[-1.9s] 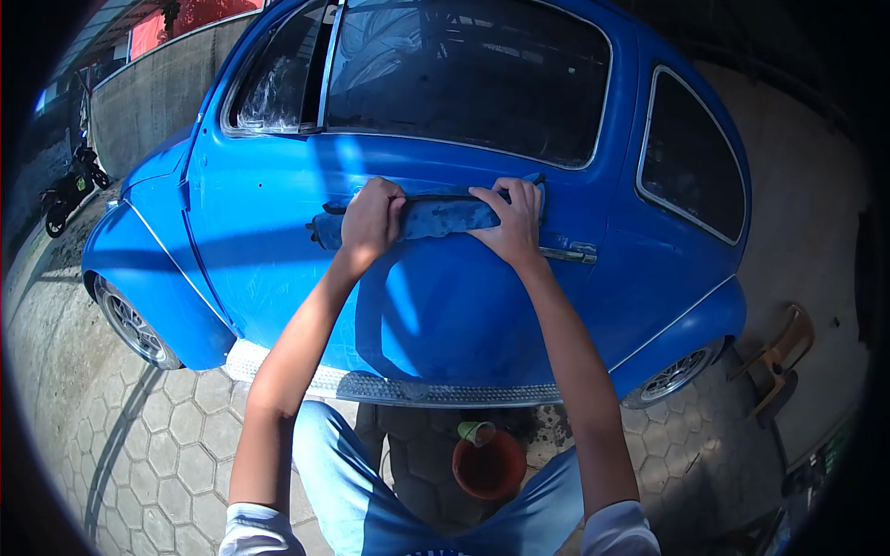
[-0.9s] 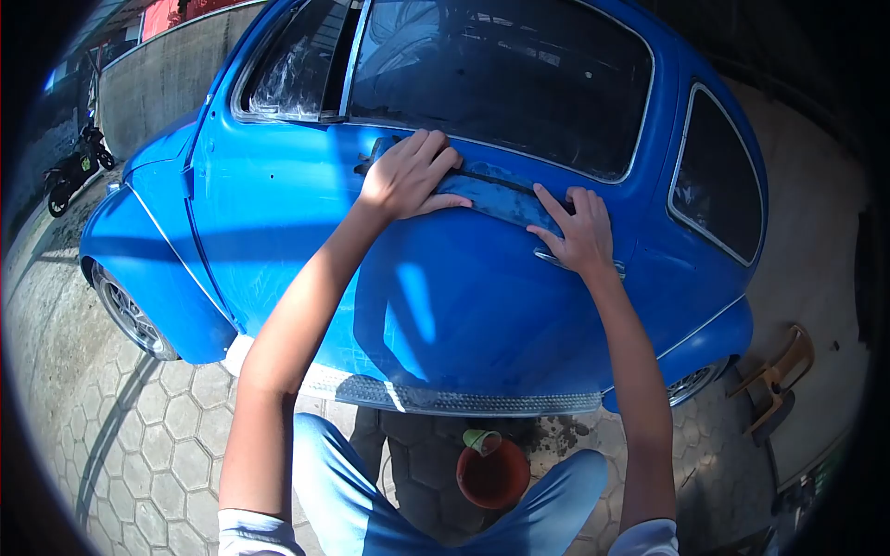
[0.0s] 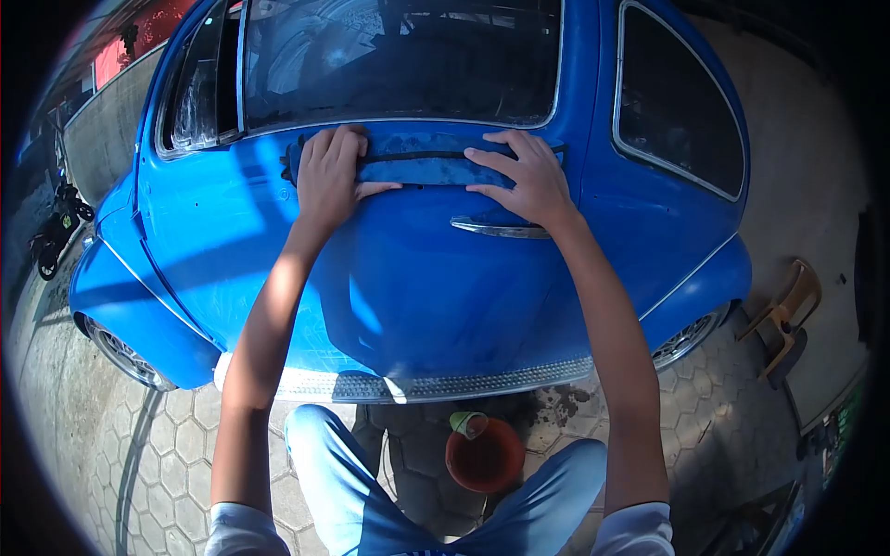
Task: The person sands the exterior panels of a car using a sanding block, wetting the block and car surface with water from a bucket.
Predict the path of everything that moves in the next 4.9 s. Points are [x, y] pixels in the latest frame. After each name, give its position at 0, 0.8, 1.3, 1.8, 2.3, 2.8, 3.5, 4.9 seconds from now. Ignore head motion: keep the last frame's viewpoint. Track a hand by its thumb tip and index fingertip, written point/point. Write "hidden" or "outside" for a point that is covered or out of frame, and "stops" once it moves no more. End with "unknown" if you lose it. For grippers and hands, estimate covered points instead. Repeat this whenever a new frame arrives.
long blue sanding block: [424, 160] [353, 161] [326, 180] [355, 316] [451, 271] [585, 293] [306, 268] [574, 312]
left hand: [401, 189]/[360, 151] [318, 188]/[288, 156] [299, 200]/[262, 171] [336, 329]/[305, 323] [418, 289]/[404, 273] [579, 307]/[589, 298] [261, 289]/[251, 270] [560, 320]/[575, 315]
right hand: [470, 189]/[468, 155] [391, 179]/[397, 145] [354, 208]/[359, 172] [387, 325]/[375, 321] [494, 296]/[486, 282] [605, 322]/[612, 310] [338, 281]/[320, 271] [594, 336]/[601, 323]

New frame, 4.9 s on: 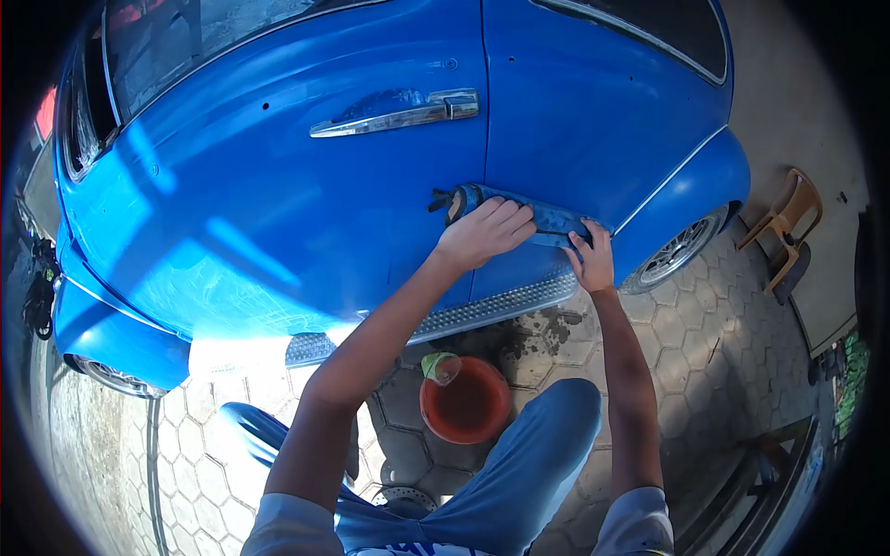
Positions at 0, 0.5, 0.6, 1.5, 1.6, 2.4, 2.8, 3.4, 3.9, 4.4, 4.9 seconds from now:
long blue sanding block: [528, 220] [367, 238] [321, 256] [176, 260] [157, 247] [238, 326] [229, 303] [200, 229] [225, 299] [266, 280] [446, 219]
left hand: [506, 232]/[525, 223] [317, 256]/[325, 252] [278, 278]/[282, 274] [168, 289]/[153, 283] [153, 278]/[137, 271] [242, 347]/[226, 346] [232, 324]/[212, 326] [183, 239]/[164, 248] [204, 299]/[201, 300] [248, 286]/[234, 287] [428, 214]/[403, 218]
right hand: [565, 248]/[570, 232] [442, 251]/[412, 243] [387, 266]/[352, 260] [218, 242]/[187, 248] [197, 228]/[160, 233] [247, 328]/[236, 328] [253, 296]/[233, 299] [276, 225]/[233, 216] [261, 291]/[242, 296] [311, 276]/[285, 279] [506, 242]/[494, 226]

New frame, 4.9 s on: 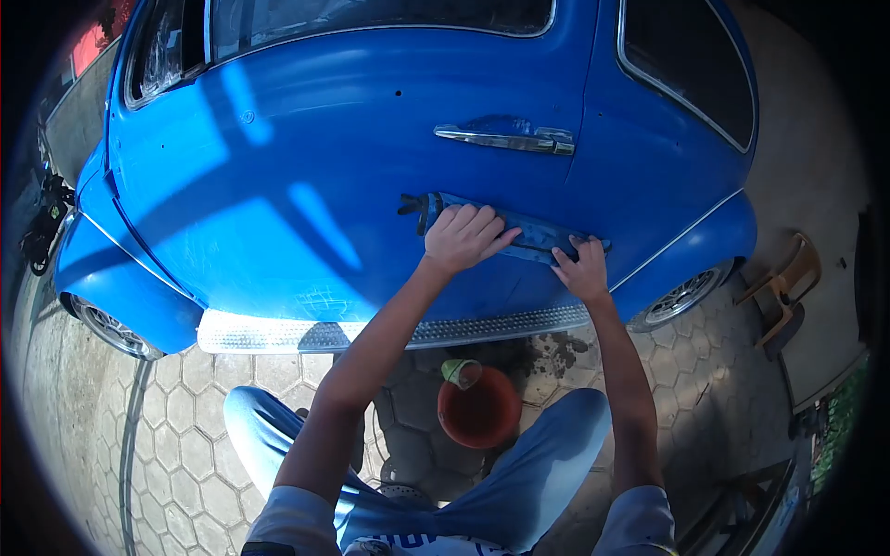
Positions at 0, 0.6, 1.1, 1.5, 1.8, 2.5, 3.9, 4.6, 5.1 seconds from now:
long blue sanding block: [517, 234] [528, 258] [354, 290] [363, 304] [428, 301] [459, 245] [477, 236] [345, 241] [407, 280]
left hand: [513, 226]/[493, 226] [517, 264]/[516, 256] [332, 303]/[314, 290] [342, 315]/[327, 305] [410, 307]/[399, 299] [436, 242]/[422, 235] [471, 231]/[460, 232] [292, 248]/[283, 257] [361, 279]/[353, 288]
right hand: [554, 263]/[551, 247] [559, 284]/[560, 269] [388, 288]/[360, 290] [396, 307]/[369, 307] [472, 303]/[448, 305] [496, 261]/[487, 257] [510, 265]/[510, 254] [373, 250]/[344, 241] [441, 292]/[413, 285]

